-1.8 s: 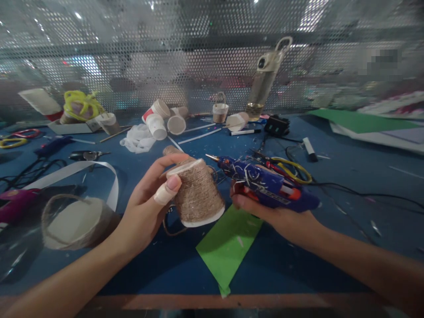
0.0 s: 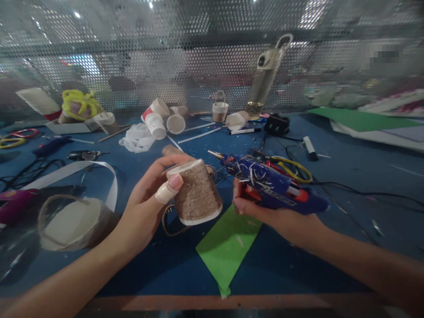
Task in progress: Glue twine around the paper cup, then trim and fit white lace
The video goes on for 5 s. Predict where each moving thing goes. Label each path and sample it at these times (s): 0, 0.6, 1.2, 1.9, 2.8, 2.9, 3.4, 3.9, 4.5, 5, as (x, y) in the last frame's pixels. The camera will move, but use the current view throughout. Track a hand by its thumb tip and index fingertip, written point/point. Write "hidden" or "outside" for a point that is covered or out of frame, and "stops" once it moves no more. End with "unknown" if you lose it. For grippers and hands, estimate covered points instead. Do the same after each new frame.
blue hot glue gun: (270, 184) (269, 185) (267, 189) (268, 186) (268, 185) (268, 185) (269, 184) (277, 184) (285, 183) (291, 183)
right hand: (230, 205)/(240, 195) (229, 208)/(239, 195) (232, 200)/(241, 198) (233, 199)/(241, 196) (232, 199)/(240, 199) (233, 198)/(239, 196) (237, 198)/(241, 198) (243, 194)/(251, 199) (256, 176)/(262, 191) (247, 195)/(263, 197)

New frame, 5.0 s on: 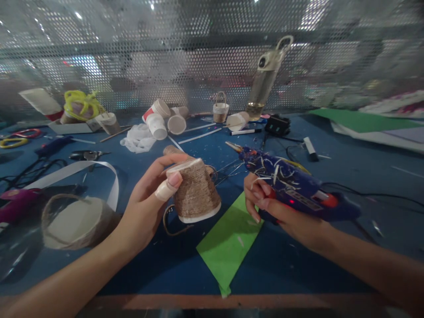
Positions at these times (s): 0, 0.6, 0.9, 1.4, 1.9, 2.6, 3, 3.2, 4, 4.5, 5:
twine-wrapped paper cup: (194, 191) (194, 190) (194, 190) (193, 190) (194, 190) (192, 187) (191, 186) (189, 184) (188, 185) (188, 190) (188, 188)
blue hot glue gun: (291, 183) (296, 182) (287, 184) (286, 184) (277, 182) (273, 182) (269, 180) (269, 176) (275, 178) (273, 179) (273, 189)
left hand: (179, 170)/(188, 161) (177, 170)/(187, 160) (179, 170)/(187, 161) (179, 169)/(187, 160) (180, 169)/(188, 160) (176, 165)/(183, 159) (174, 165)/(183, 159) (171, 164)/(179, 158) (173, 162)/(189, 161) (183, 165)/(189, 163) (178, 165)/(185, 159)
right hand: (247, 195)/(264, 197) (250, 196)/(266, 199) (246, 196)/(262, 201) (251, 203)/(269, 207) (244, 193)/(258, 200) (235, 203)/(249, 194) (236, 196)/(245, 192) (240, 183)/(245, 185) (238, 195)/(241, 184) (239, 196)/(237, 188) unknown

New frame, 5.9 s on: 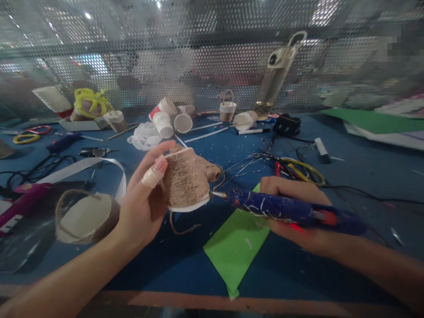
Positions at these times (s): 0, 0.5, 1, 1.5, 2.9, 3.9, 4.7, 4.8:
twine-wrapped paper cup: (186, 180) (189, 181) (190, 182) (190, 182) (188, 183) (196, 182) (201, 185) (203, 186)
blue hot glue gun: (286, 209) (289, 224) (296, 227) (293, 227) (286, 207) (272, 183) (297, 175) (291, 174)
jute twine strand: (221, 180) (221, 180) (221, 180) (221, 180) (221, 180) (225, 201) (237, 197) (237, 198)
left hand: (165, 154)/(175, 145) (176, 159)/(179, 147) (175, 161)/(179, 148) (177, 161)/(183, 153) (167, 157)/(179, 156) (175, 158)/(189, 155) (187, 163)/(195, 160) (187, 164)/(196, 161)
right hand: (261, 216)/(278, 217) (263, 227)/(281, 226) (266, 227)/(286, 226) (265, 225)/(287, 225) (267, 216)/(285, 216) (233, 209)/(241, 194) (246, 194)/(250, 197) (243, 193)/(248, 196)

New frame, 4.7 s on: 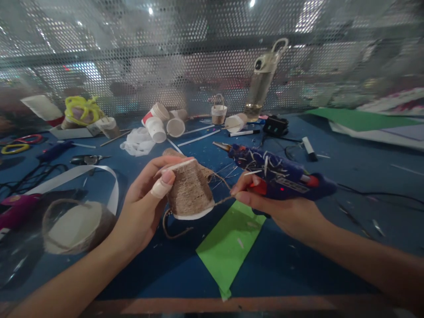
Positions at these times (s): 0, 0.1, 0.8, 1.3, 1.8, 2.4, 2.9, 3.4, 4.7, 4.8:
twine-wrapped paper cup: (189, 189) (191, 189) (198, 195) (204, 198) (204, 196) (199, 186) (180, 177) (187, 179) (176, 181) (178, 181)
blue hot glue gun: (278, 175) (274, 175) (264, 175) (262, 177) (259, 172) (262, 176) (259, 177) (344, 164) (275, 221) (272, 224)
jute twine strand: (225, 199) (225, 199) (225, 193) (228, 194) (227, 191) (224, 196) (215, 193) (230, 186) (214, 187) (214, 187)
left hand: (174, 168)/(182, 165) (173, 169)/(183, 165) (178, 177)/(186, 169) (181, 186)/(190, 171) (185, 185)/(194, 172) (197, 183)/(193, 163) (161, 168)/(168, 147) (175, 171)/(177, 157) (169, 174)/(169, 147) (171, 175)/(170, 147)
right hand: (234, 195)/(237, 198) (231, 194)/(236, 197) (229, 193)/(234, 193) (222, 196)/(235, 202) (229, 191)/(232, 197) (225, 196)/(232, 199) (227, 193)/(239, 186) (268, 188)/(274, 184) (250, 223)/(267, 222) (249, 225)/(267, 224)

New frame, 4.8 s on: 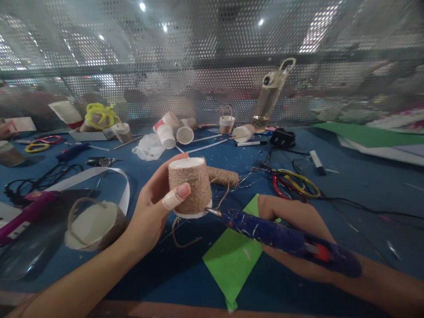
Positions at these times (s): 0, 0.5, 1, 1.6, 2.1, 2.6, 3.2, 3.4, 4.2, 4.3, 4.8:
twine-wrapped paper cup: (190, 187) (188, 187) (188, 187) (190, 186) (191, 187) (193, 187) (202, 192) (203, 192) (210, 199) (211, 199) (213, 201)
blue hot glue gun: (281, 236) (282, 233) (281, 228) (282, 229) (282, 233) (298, 207) (283, 204) (286, 204) (283, 195) (283, 195) (278, 194)
jute twine strand: (224, 195) (224, 195) (224, 195) (224, 195) (224, 195) (224, 195) (230, 215) (232, 216) (239, 210) (239, 210) (241, 207)
left hand: (186, 182)/(184, 156) (186, 182)/(185, 158) (181, 178)/(184, 156) (179, 174)/(183, 154) (179, 176)/(183, 157) (180, 174)/(185, 160) (192, 180)/(195, 166) (193, 181)/(195, 166) (200, 189)/(202, 171) (200, 189)/(202, 171) (201, 194)/(203, 173)
right hand: (258, 235)/(275, 236) (259, 232)/(276, 235) (259, 228)/(277, 233) (259, 227)/(279, 232) (259, 233)/(279, 236) (254, 209)/(264, 214) (237, 221)/(242, 213) (239, 215)/(246, 214) (242, 203)/(247, 210) (242, 204)/(250, 208) (243, 205)/(254, 203)

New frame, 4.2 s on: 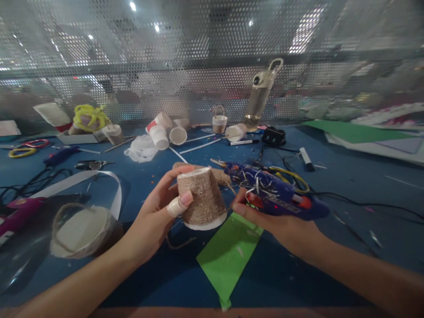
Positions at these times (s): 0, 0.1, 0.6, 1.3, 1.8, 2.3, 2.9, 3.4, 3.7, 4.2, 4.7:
twine-wrapped paper cup: (201, 199) (202, 199) (204, 201) (218, 246) (220, 254) (206, 221) (188, 192) (187, 189) (184, 191) stops
blue hot glue gun: (272, 192) (271, 192) (266, 191) (248, 199) (269, 183) (295, 179) (286, 212) (280, 223) (264, 196) (264, 215) (268, 225)
jute twine strand: (229, 208) (230, 208) (231, 205) (224, 211) (219, 216) stops
left hand: (191, 190)/(194, 171) (191, 189)/(194, 171) (192, 194)/(194, 173) (218, 261)/(233, 203) (224, 272)/(239, 214) (209, 216)/(216, 190) (184, 176)/(192, 168) (180, 173)/(188, 164) (179, 172)/(192, 169) (179, 176)/(187, 166) (178, 176)/(182, 163)
right hand: (233, 201)/(239, 208) (232, 203)/(241, 206) (233, 203)/(244, 201) (232, 206)/(233, 201) (235, 191)/(234, 189) (265, 223)/(264, 212) (278, 257)/(271, 247) (277, 269)/(267, 238) (241, 226)/(248, 216) (246, 224)/(259, 225) (249, 228)/(265, 226)

